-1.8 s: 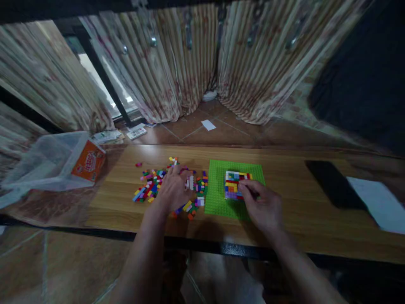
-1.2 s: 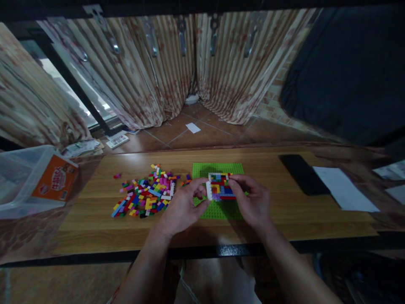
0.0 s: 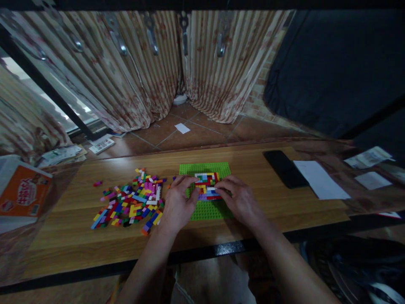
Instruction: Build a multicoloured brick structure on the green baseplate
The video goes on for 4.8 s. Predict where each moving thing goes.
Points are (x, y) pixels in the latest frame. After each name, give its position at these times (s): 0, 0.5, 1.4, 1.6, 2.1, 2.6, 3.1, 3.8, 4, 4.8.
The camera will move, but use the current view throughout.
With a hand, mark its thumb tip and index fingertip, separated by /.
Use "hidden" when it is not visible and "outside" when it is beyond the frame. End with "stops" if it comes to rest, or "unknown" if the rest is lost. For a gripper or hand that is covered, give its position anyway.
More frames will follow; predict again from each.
left hand: (197, 187)/(201, 182) (208, 188)/(211, 189) (206, 188)/(211, 193) (207, 188)/(211, 194) (170, 180)/(177, 180) (160, 198)/(167, 198) (166, 201)/(170, 201) (147, 203)/(155, 197) (141, 219)/(150, 214) (148, 209)/(149, 205)
right hand: (217, 189)/(213, 192) (215, 189)/(214, 186) (216, 184)/(218, 182) (217, 184)/(217, 182) (222, 180)/(219, 185) (220, 183)/(219, 184) stops

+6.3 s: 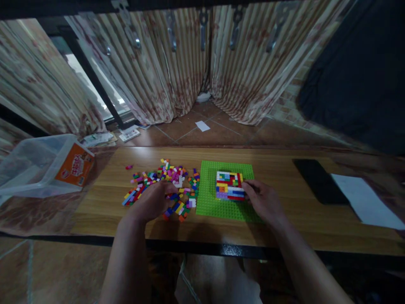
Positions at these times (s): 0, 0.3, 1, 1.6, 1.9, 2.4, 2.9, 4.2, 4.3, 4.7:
small dark brick: hidden hidden (190, 186) (227, 190) (240, 182) (233, 184) (231, 184) hidden hidden hidden
left hand: (170, 202)/(179, 197) (170, 201)/(176, 198) (188, 190)/(192, 191) (226, 191)/(227, 193) (210, 181)/(212, 178) (214, 185)/(216, 185) (214, 187)/(218, 188) (198, 183)/(201, 183) (189, 182)/(193, 184) (181, 195)/(187, 194)
right hand: (244, 183)/(240, 184) (243, 184)/(241, 185) (246, 182)/(242, 182) (232, 194)/(227, 193) (244, 181)/(240, 183) (235, 184)/(233, 185) (234, 184)/(232, 185) (231, 180)/(238, 171) stops

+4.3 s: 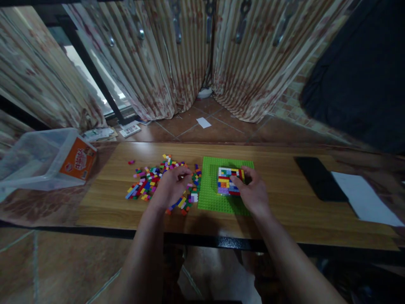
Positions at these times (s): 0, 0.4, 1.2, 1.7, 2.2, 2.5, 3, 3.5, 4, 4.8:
small green brick: hidden hidden hidden (225, 180) (238, 176) (237, 178) (236, 180) (235, 180) hidden hidden
left hand: (190, 177)/(194, 179) (183, 190)/(188, 189) (195, 184)/(194, 189) (226, 185)/(227, 190) (223, 179)/(225, 180) (214, 179)/(216, 175) (217, 183)/(220, 181) (216, 182)/(220, 182) stops
right hand: (232, 175)/(239, 168) (234, 175)/(239, 168) (239, 172)/(239, 168) (230, 182)/(224, 179) (242, 177)/(238, 176) (240, 180)/(239, 179) (239, 181)/(237, 181) (239, 180)/(235, 182) (246, 173)/(246, 174) (238, 176)/(242, 171)

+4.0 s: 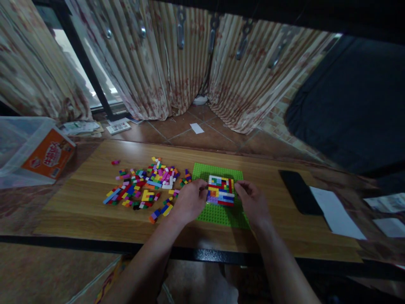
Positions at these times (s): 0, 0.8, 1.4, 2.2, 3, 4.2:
small pink brick: hidden hidden hidden hidden (162, 171) (220, 177)
pile of loose coloured bricks: (146, 187) (146, 187) (146, 187) (147, 190) (133, 191) (143, 188)
left hand: (205, 190)/(210, 190) (203, 192)/(208, 190) (150, 165)/(152, 162) (125, 163)/(126, 159) (89, 160)/(93, 158) (176, 172)/(178, 169)
right hand: (236, 183)/(235, 183) (228, 186)/(231, 180) (210, 197)/(207, 189) (157, 214)/(156, 203) (159, 178)/(162, 171) (217, 179)/(220, 175)

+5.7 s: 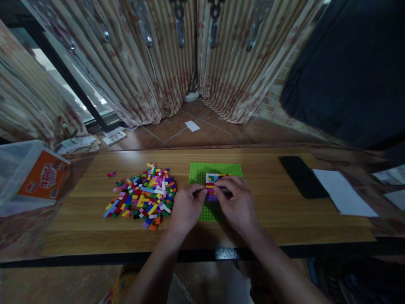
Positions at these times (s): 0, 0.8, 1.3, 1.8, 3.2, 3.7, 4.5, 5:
left hand: (206, 190)/(210, 191) (206, 189)/(209, 192) (206, 189)/(210, 193) (185, 183)/(191, 181) (203, 191)/(207, 188) (208, 193)/(212, 186) (206, 194)/(210, 182) (208, 189)/(207, 184)
right hand: (218, 187)/(213, 187) (217, 187)/(221, 173) (217, 187)/(220, 173) (215, 187)/(220, 175) (225, 182)/(226, 176) (224, 184)/(223, 176) (217, 188)/(222, 175) (216, 188)/(222, 175)

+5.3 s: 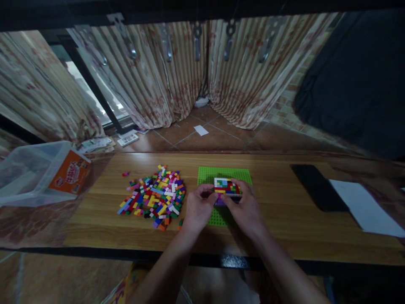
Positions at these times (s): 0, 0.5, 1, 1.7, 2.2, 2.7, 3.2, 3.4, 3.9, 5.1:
short white brick: hidden hidden hidden hidden hidden hidden hidden hidden (187, 188) (217, 199)
left hand: (217, 194)/(216, 187) (213, 191)/(220, 187) (214, 193)/(219, 187) (159, 187)/(169, 180) (171, 189)/(171, 186) (172, 189)/(170, 187) (171, 188)/(172, 190) (169, 189)/(171, 188) (189, 186)/(188, 181) (213, 196)/(215, 195)
right hand: (224, 192)/(230, 180) (234, 186)/(240, 180) (228, 189)/(239, 182) (229, 188)/(237, 181) (229, 187)/(238, 180) (231, 186)/(236, 178) (232, 185)/(235, 178) (233, 186)/(236, 178) (224, 194)/(223, 185) (221, 199)/(221, 200)

